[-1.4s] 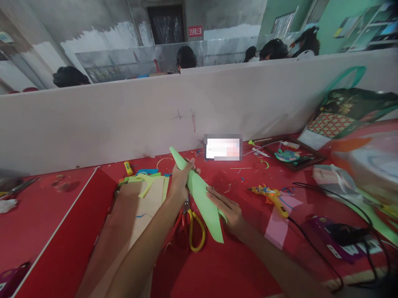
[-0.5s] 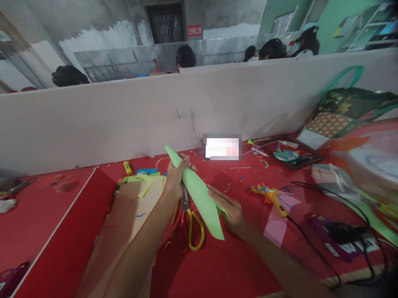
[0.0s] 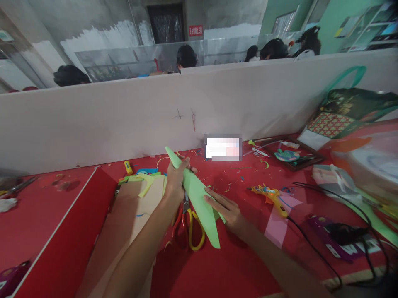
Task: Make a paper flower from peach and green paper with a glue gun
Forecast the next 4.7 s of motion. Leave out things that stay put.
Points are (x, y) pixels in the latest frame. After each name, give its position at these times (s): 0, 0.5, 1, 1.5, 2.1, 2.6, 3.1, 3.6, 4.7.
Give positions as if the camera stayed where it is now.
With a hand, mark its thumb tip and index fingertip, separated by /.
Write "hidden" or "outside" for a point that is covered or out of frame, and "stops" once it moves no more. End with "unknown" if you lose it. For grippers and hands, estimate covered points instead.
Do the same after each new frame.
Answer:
green paper cone: (197, 195) (189, 202) (209, 212) (202, 205) (200, 213) (202, 217) (203, 213) (198, 190) (212, 186)
yellow glue gun: (272, 196) (272, 196) (272, 196) (272, 196) (269, 192) (259, 177) (239, 180) (242, 184) (242, 184)
left hand: (194, 158)/(185, 158) (192, 160)/(185, 159) (223, 181)/(215, 173) (209, 177)/(202, 177) (208, 183)/(208, 188) (210, 188)/(208, 191) (207, 184)/(203, 185) (187, 164)/(189, 170) (176, 156)/(183, 154)
right hand: (216, 208)/(206, 197) (218, 191)/(204, 191) (208, 195)/(206, 198) (211, 192)/(200, 197) (271, 202)/(277, 200) (259, 189)/(264, 188) (241, 184)/(243, 188) (211, 208)/(205, 183) (226, 193)/(221, 184)

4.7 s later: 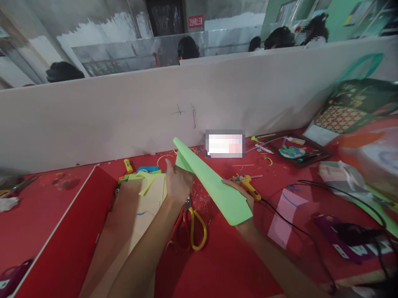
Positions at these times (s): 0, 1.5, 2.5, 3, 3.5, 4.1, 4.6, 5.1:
green paper cone: (213, 185) (207, 193) (204, 199) (201, 201) (200, 196) (199, 200) (203, 194) (201, 203)
left hand: (175, 154)/(183, 152) (183, 157)/(177, 156) (191, 160)/(183, 162) (194, 160)/(185, 165) (191, 161)/(184, 165) (187, 158)/(184, 164) (186, 160)/(182, 167) (186, 155)/(180, 166)
right hand: (228, 192)/(223, 182) (225, 200)/(219, 188) (224, 205)/(217, 199) (222, 213)/(214, 203) (217, 213)/(208, 207) (217, 214)/(207, 207) (223, 208)/(214, 200) (220, 213)/(212, 202)

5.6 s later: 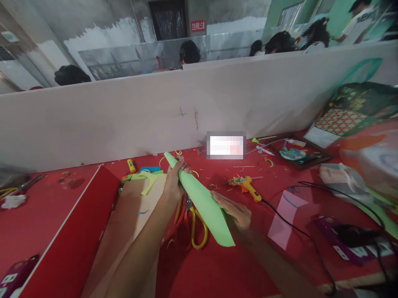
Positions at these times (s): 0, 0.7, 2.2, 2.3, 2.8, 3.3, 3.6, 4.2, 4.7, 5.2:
green paper cone: (202, 200) (204, 206) (204, 202) (203, 202) (203, 202) (184, 191) (211, 216) (214, 213) (206, 214) (212, 220)
left hand: (187, 158)/(180, 162) (192, 159)/(183, 168) (188, 158)/(181, 164) (191, 159)/(183, 164) (194, 161)/(185, 165) (173, 154)/(167, 160) (211, 170)/(202, 171) (221, 180)/(214, 180) (209, 176)/(206, 181) (218, 185)/(216, 191)
right hand: (223, 210)/(216, 197) (221, 212)/(212, 204) (223, 212)/(216, 202) (223, 212)/(216, 203) (224, 211)/(216, 204) (230, 203)/(215, 188) (214, 195)/(201, 204) (210, 198)/(207, 199) (233, 178)/(239, 184) (242, 187)/(247, 182)

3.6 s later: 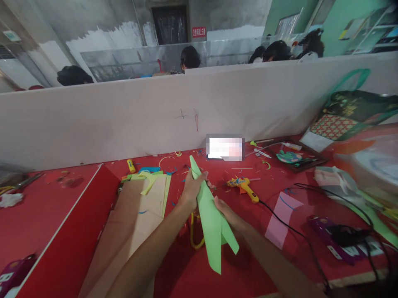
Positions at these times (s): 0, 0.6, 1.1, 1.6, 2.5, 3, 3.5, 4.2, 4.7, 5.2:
green paper cone: (210, 215) (213, 213) (205, 214) (211, 219) (212, 222) (212, 222) (213, 222) (213, 223) (213, 223) hidden
yellow glue gun: (243, 185) (243, 185) (239, 183) (239, 181) (231, 178) (232, 179) (238, 175) (234, 178) stops
left hand: (211, 170)/(202, 171) (220, 180)/(213, 181) (209, 177)/(206, 181) (217, 185)/(215, 192) (223, 191)/(221, 197) (223, 191)/(220, 195) (224, 191)/(219, 194) stops
right hand: (214, 195)/(200, 204) (210, 198)/(207, 199) (232, 179)/(237, 185) (241, 188)/(245, 184) (230, 186)/(236, 188) (233, 187)/(236, 190) (231, 184)/(241, 182) (239, 185)/(238, 185) (232, 183)/(240, 183) (239, 186)/(238, 186)

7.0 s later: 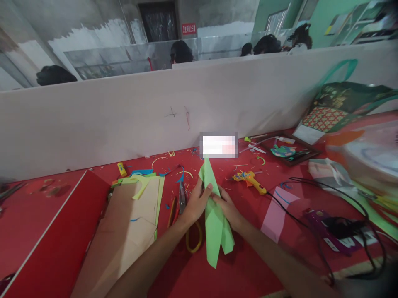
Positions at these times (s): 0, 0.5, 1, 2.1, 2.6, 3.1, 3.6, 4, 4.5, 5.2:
green paper cone: (214, 212) (218, 212) hidden (215, 221) (218, 218) (221, 211) (206, 204) (206, 206) (195, 200) (199, 203)
yellow glue gun: (249, 179) (249, 179) (249, 179) (249, 179) (249, 179) (249, 179) (249, 179) (249, 179) (247, 177) (228, 178)
left hand: (215, 185)/(212, 176) (213, 189)/(213, 175) (200, 175)/(199, 174) unknown

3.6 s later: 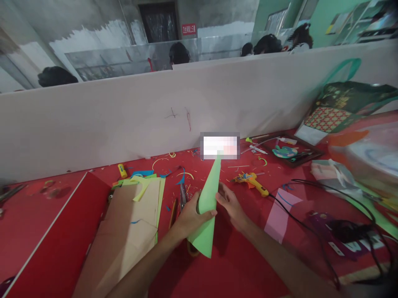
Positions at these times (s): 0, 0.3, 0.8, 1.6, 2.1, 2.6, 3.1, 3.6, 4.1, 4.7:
green paper cone: (208, 207) (208, 208) (196, 203) (200, 206) (202, 207) (202, 208) (202, 209) (203, 208) (202, 207) (195, 206)
yellow glue gun: (251, 180) (251, 180) (248, 179) (230, 180) (229, 181) (224, 185) (229, 184) (226, 185) (224, 187) (233, 177)
left hand: (217, 211)/(209, 196) (208, 214)/(207, 196) (199, 204)/(196, 189) (203, 208)/(197, 192) (206, 210)/(200, 194) (206, 211)/(200, 192) (205, 210)/(198, 192) (206, 211)/(199, 191) (207, 211)/(199, 193) (195, 205)/(199, 193)
right hand: (216, 191)/(212, 185) (212, 195)/(210, 187) (247, 182)/(258, 182) (222, 187)/(231, 192) (223, 186)/(231, 193) (226, 191)/(227, 195) (225, 186)/(231, 189) (226, 191)/(228, 192) (223, 192)/(227, 198) (222, 185)/(229, 191)

